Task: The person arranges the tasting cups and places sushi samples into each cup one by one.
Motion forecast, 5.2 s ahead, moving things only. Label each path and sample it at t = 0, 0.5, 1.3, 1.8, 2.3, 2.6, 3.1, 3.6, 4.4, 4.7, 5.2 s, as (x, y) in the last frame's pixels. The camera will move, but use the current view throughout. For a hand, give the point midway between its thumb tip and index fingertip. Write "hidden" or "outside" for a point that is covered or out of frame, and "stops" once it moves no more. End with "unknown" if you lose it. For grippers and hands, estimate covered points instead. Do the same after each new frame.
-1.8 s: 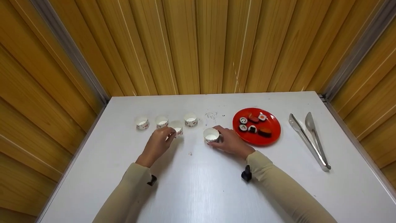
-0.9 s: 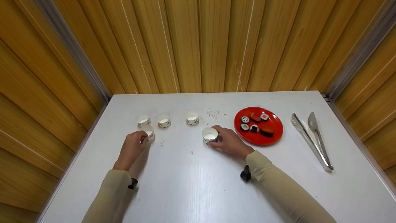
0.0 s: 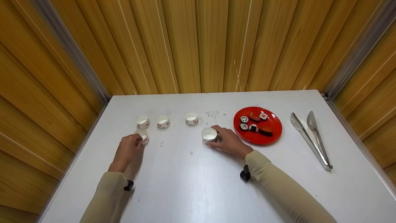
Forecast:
left hand: (146, 144) (146, 143) (164, 133) (187, 133) (208, 136) (211, 138) (214, 142) (213, 144) stops

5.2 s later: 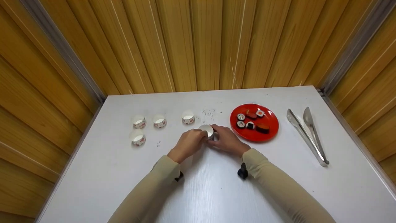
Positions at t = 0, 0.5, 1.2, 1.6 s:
white floral paper cup: (206, 131) (203, 123) (181, 120) hidden
left hand: (208, 141) (206, 133) (185, 129) unknown

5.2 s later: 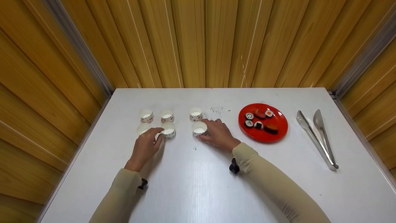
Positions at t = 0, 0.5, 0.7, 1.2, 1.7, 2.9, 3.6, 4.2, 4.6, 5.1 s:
left hand: (166, 135) (167, 136) (167, 135) (167, 136) (160, 130) (148, 133) (150, 136) (151, 133) (148, 129) (147, 129)
right hand: (202, 132) (202, 132) (202, 131) (202, 131) (202, 131) (220, 123) (252, 116) (290, 117) (306, 124) (320, 131)

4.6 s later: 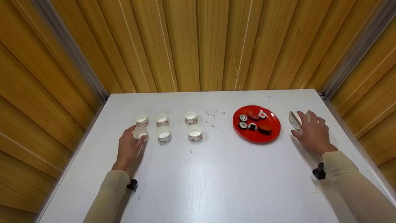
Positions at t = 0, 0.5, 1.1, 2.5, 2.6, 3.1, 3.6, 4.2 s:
metal serving tongs: (311, 136) (311, 137) (311, 137) (303, 115) (301, 114) (289, 114) (285, 115) (283, 116)
right hand: (298, 124) (311, 131) (312, 132) (307, 120) (305, 119) (294, 121) (290, 122) (288, 123)

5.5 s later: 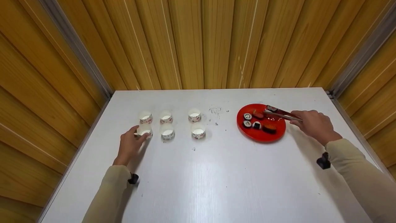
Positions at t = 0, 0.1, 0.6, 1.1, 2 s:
metal serving tongs: (287, 115) (287, 115) (288, 114) (288, 108) (261, 101)
sushi roll with red filling: (270, 110) (271, 110) (271, 110) (272, 104) (248, 99)
right hand: (294, 121) (294, 121) (294, 120) (294, 115) (269, 106)

